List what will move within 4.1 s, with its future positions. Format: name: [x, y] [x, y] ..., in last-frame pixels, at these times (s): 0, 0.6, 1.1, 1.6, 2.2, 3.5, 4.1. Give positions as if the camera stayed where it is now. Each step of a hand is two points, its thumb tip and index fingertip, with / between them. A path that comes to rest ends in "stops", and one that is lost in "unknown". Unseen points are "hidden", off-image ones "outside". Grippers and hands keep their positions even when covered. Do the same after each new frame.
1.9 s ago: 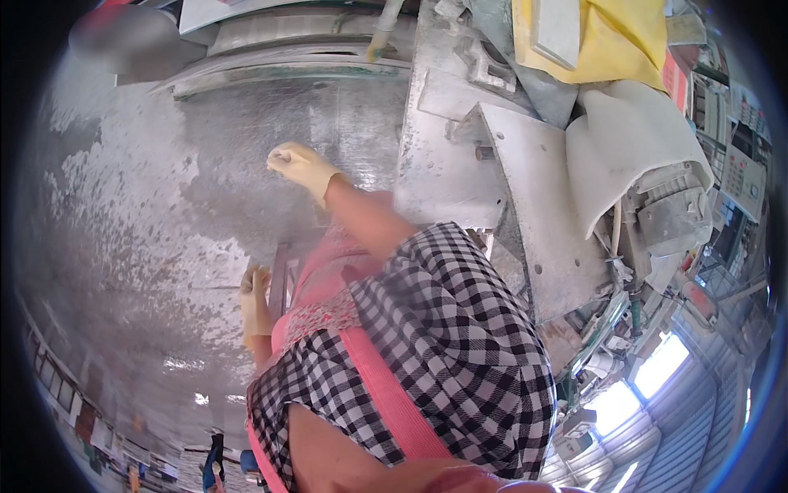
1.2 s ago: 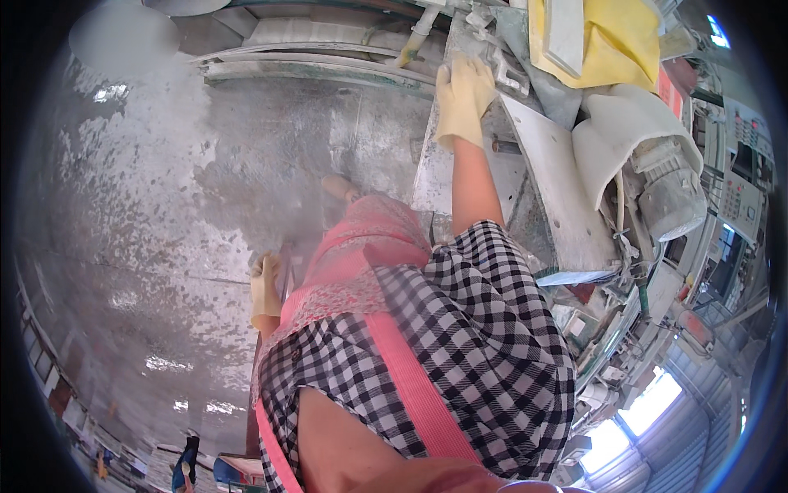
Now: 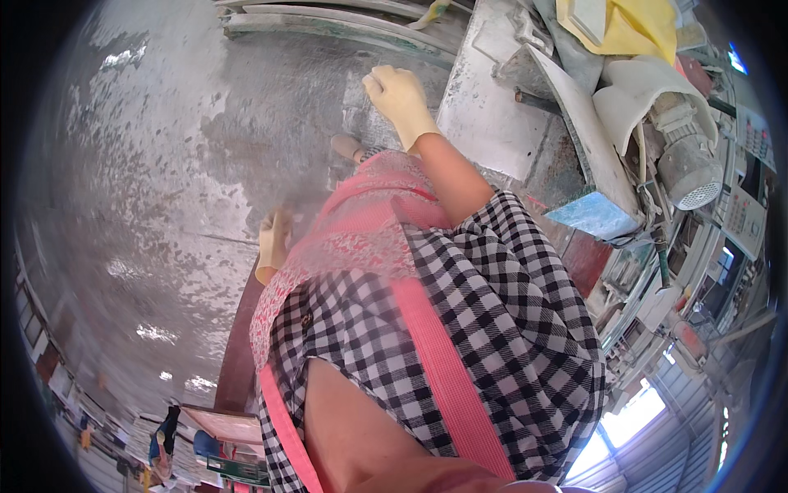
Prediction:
left hand: [281, 209]/[287, 214] [280, 228]/[278, 222] [289, 260]/[292, 256] [275, 256]/[280, 253] [295, 280]/[298, 275] [319, 288]/[316, 286] [353, 232]/[354, 230]
right hand: [366, 76]/[376, 84] [343, 91]/[357, 106] [337, 137]/[346, 136] [326, 141]/[335, 143] [334, 170]/[340, 166] [412, 150]/[415, 145] [431, 151]/[436, 160]

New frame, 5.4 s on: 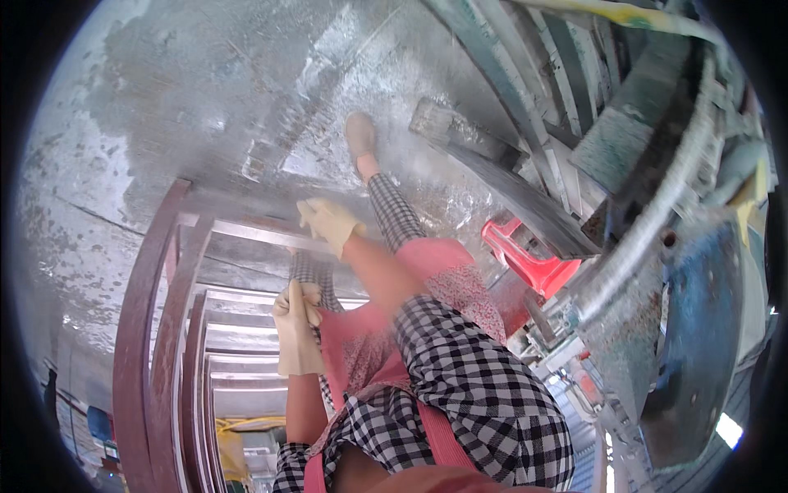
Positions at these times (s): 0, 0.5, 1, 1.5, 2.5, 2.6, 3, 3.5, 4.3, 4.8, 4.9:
left hand: [297, 283]/[314, 289] [260, 352]/[264, 344] [247, 362]/[254, 355] [232, 315]/[234, 306] [458, 321]/[454, 305] [473, 330]/[469, 315] [548, 345]/[543, 334] [593, 324]/[589, 319] [563, 347]/[561, 341] [559, 348]/[557, 342] [572, 341]/[569, 337]
right hand: [304, 209]/[309, 226] [363, 249]/[362, 251] [374, 279]/[366, 260] [480, 320]/[472, 299] [478, 358]/[471, 351] [486, 354]/[479, 347] [529, 354]/[522, 347] [474, 389]/[467, 383] [477, 414]/[470, 411] [462, 388]/[456, 385] [482, 391]/[479, 388]

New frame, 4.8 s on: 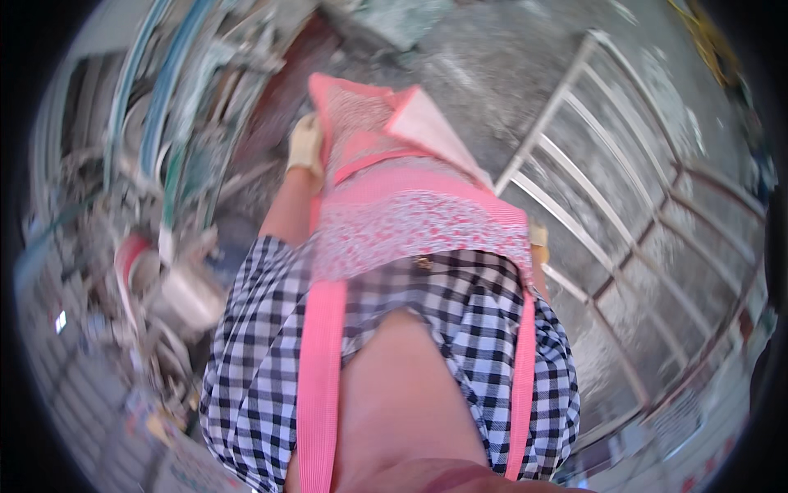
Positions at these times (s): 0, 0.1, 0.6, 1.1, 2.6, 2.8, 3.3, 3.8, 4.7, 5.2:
small flat white scraper piece: hidden hidden hidden [310, 47] [328, 55] [341, 63] [488, 72] [529, 173] stops
left hand: [317, 121]/[318, 115] [282, 123]/[286, 118] [280, 95]/[283, 91] [311, 71]/[304, 75] [333, 60]/[318, 63] [343, 71]/[324, 70] [486, 84]/[467, 63] [449, 45]/[437, 44] [396, 48]/[385, 51] [418, 56]/[405, 60]
right hand: [519, 219]/[521, 222] [513, 185]/[510, 190] [465, 63]/[451, 71] [384, 89]/[382, 89] [416, 70]/[410, 68] [428, 65]/[421, 68] [493, 80]/[481, 79] [527, 175]/[526, 171] [530, 173]/[526, 179] [525, 174]/[522, 177]

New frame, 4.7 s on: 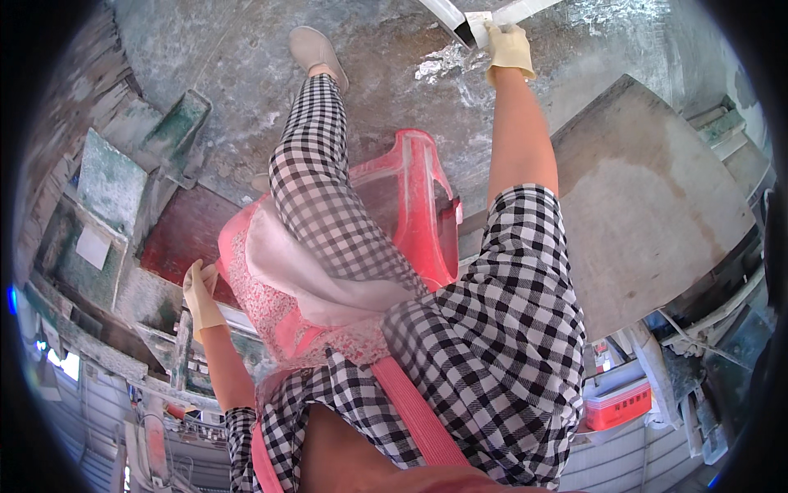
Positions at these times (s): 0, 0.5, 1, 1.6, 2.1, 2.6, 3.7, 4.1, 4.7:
small flat white scraper piece: [479, 27] [482, 32] [486, 33] [495, 31] [499, 31] [508, 48] [507, 47] [497, 44] [514, 38]
left hand: [195, 262]/[202, 260] [197, 257]/[206, 256] [204, 259]/[211, 260] [201, 263]/[207, 263] [200, 271]/[207, 272] stops
right hand: [488, 23]/[497, 31] [484, 33]/[487, 42] [490, 37]/[490, 41] [513, 38]/[524, 47] [503, 39]/[499, 45] [513, 61]/[502, 58] [499, 48]/[485, 37] [484, 45]/[470, 42] [513, 48]/[507, 50]

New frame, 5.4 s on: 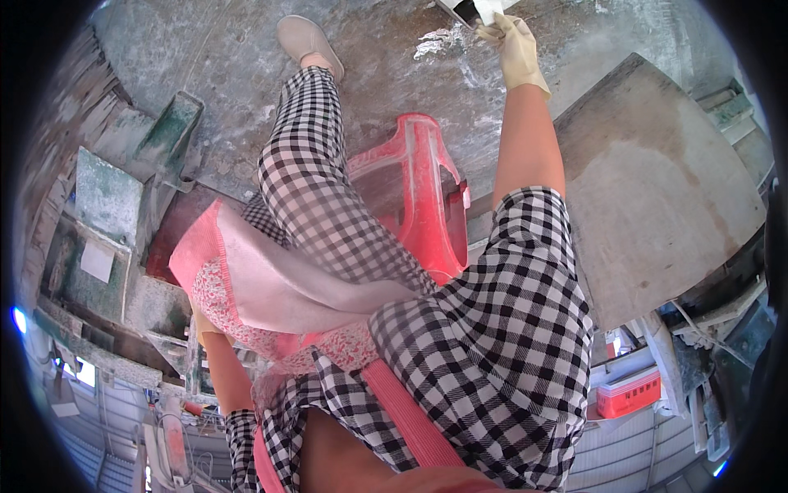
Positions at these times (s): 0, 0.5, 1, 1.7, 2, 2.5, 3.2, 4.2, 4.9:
small flat white scraper piece: [489, 10] [479, 17] [480, 14] [478, 16] [478, 16] [481, 23] [469, 12] [485, 17] [484, 15]
right hand: [499, 15]/[495, 18] [498, 21]/[493, 22] [496, 15]/[493, 16] [489, 18]/[493, 20] [494, 21]/[505, 19] [474, 27]/outside [472, 19]/[483, 1] [487, 24]/[485, 29] [488, 14]/[499, 10]

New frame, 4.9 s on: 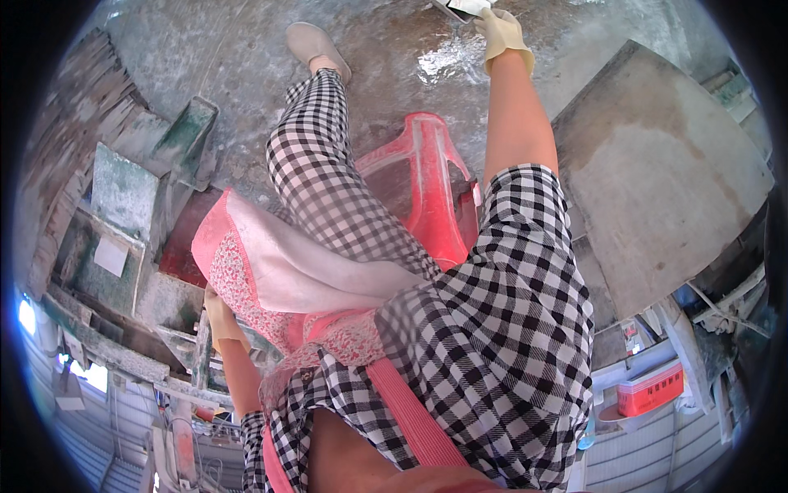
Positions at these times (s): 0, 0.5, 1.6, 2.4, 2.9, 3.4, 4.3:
small flat white scraper piece: [470, 6] [398, 5] [179, 268] [179, 226] [169, 221] hidden hidden
left hand: [219, 274]/[224, 274] [189, 263]/[194, 255] [207, 243]/[213, 237] [149, 257]/[148, 255] [151, 263]/[152, 264] [158, 258]/[153, 253] [165, 285]/[161, 278]
right hand: [478, 8]/[489, 5] [427, 9]/[426, 8] [214, 216]/[220, 213] [214, 202]/[213, 197] [232, 209]/[235, 205] [171, 245]/[175, 235] [140, 229]/[145, 222]

